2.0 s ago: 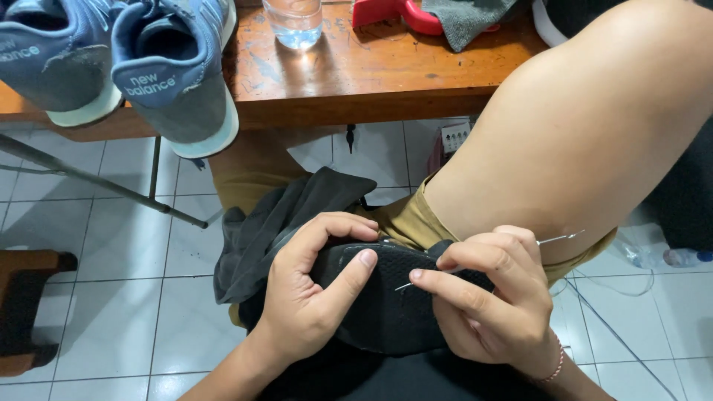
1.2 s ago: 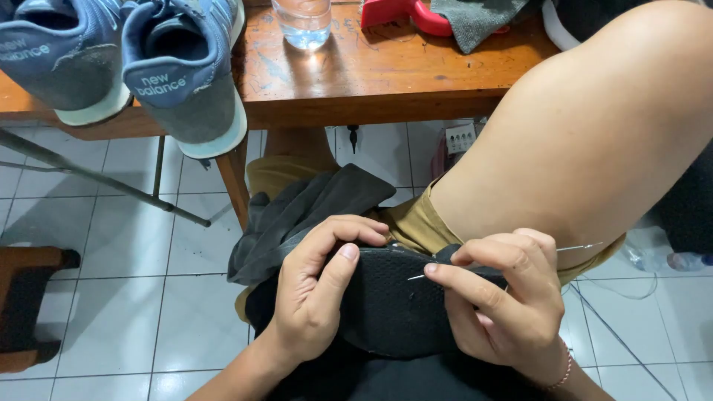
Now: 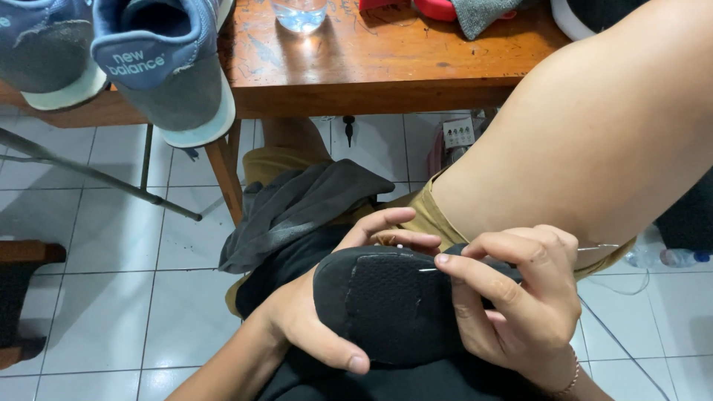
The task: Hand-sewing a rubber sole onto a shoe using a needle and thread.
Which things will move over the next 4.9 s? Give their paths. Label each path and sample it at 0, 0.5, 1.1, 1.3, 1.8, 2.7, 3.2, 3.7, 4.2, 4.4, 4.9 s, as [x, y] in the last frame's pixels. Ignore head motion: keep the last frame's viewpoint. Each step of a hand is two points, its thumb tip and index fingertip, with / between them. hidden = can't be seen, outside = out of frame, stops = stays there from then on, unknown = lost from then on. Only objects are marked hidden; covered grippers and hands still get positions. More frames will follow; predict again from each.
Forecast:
black sandal with flower decorations: [429, 309] [424, 315] [432, 285] [429, 286] [438, 293] [435, 286] [430, 286] [434, 286] [431, 282] stops
double-ended metal pick with white handle: [515, 258] [497, 260] [500, 283] [497, 293] [516, 293] [505, 287] [504, 290] [523, 299] [525, 298] [530, 309] [525, 311]
left hand: [360, 366]/[411, 216] [341, 393]/[412, 247] outside/[431, 285] outside/[431, 276] [366, 383]/[423, 257] [365, 370]/[418, 255] [371, 358]/[416, 245] [371, 349]/[412, 240] [368, 348]/[407, 242] [372, 340]/[408, 235] [372, 335]/[406, 233]
right hand: [460, 261]/[445, 259] [455, 259]/[433, 263] [456, 295]/[417, 302] [449, 305]/[421, 302] [479, 303]/[453, 297] [476, 293]/[449, 291] [474, 298]/[451, 297] [483, 310]/[464, 313] [487, 307]/[465, 316] [491, 320]/[473, 332] [488, 320]/[470, 334]

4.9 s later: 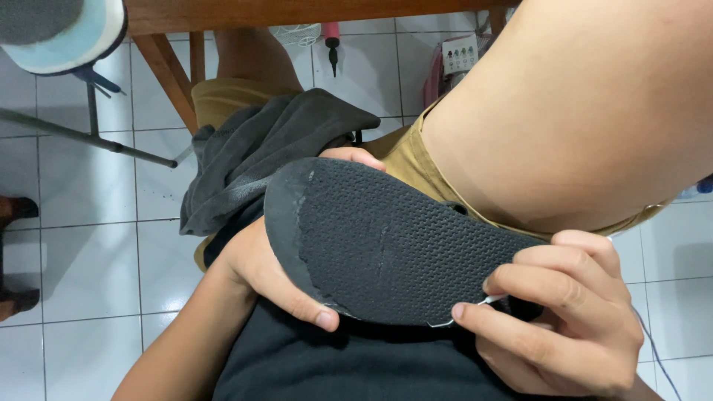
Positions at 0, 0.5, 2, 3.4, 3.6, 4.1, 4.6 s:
black sandal with flower decorations: [410, 252] [410, 251] [410, 250] [409, 251] [408, 251] [426, 288] [425, 276]
double-ended metal pick with white handle: [529, 283] [534, 279] [554, 277] [552, 271] [553, 268] [617, 281] [558, 255]
left hand: [337, 321]/[382, 190] [339, 316]/[380, 188] [349, 306]/[382, 179] [357, 296]/[379, 171] [359, 295]/[381, 169] [366, 348]/[384, 216] [366, 345]/[389, 216]
right hand: [482, 293]/[460, 308] [480, 293]/[458, 307] [501, 304]/[451, 309] [487, 281]/[441, 302] [499, 292]/[444, 300] [517, 287]/[480, 307] [487, 262]/[450, 275]

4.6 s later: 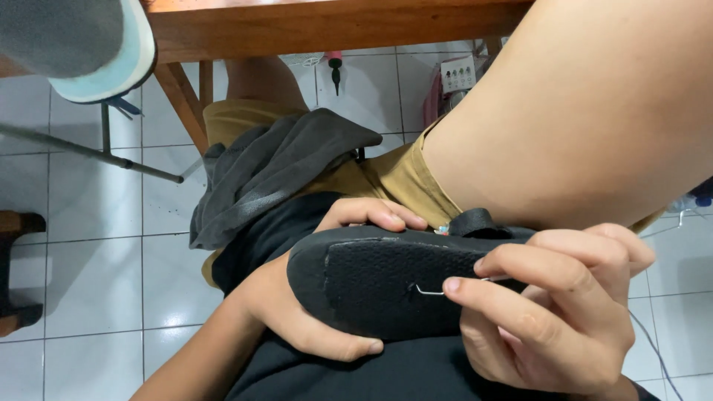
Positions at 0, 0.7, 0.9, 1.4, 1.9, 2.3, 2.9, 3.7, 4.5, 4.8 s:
double-ended metal pick with white handle: [551, 262] [546, 250] [548, 250] [542, 251] [539, 250] [541, 253] [540, 253] [539, 250] [536, 252] [533, 252]
left hand: [373, 349]/[395, 227] [378, 339]/[394, 227] [378, 337]/[395, 225] stops
right hand: [486, 269]/[452, 282] [474, 257]/[440, 263] [470, 256]/[438, 261] [468, 258]/[435, 264] [464, 259]/[431, 264] [467, 260]/[435, 265] [464, 262]/[434, 266] [465, 259]/[437, 263] [463, 252]/[436, 263] [462, 250]/[432, 261]

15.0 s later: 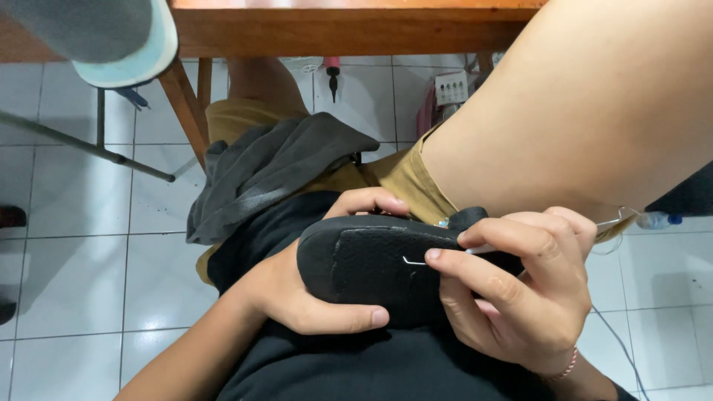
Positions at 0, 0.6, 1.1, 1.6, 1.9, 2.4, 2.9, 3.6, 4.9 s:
black sandal with flower decorations: [426, 276] [270, 177] [194, 233] [419, 264] [437, 264] [389, 273] [395, 276] [410, 243] [428, 239]
double-ended metal pick with white handle: [521, 239] [610, 286] [538, 256] [405, 135] [317, 55] [375, 157] [395, 188] [438, 139] [710, 190]
left hand: [379, 320]/[403, 218] [280, 273]/[311, 203] [228, 297]/[223, 185] [315, 152]/[374, 161] [354, 265]/[420, 191] [334, 239]/[386, 189] [311, 248]/[367, 212] [384, 255]/[388, 169] [374, 255]/[398, 202]
right hand: [453, 247]/[436, 256] [515, 291]/[510, 287] [462, 267]/[452, 272] unknown

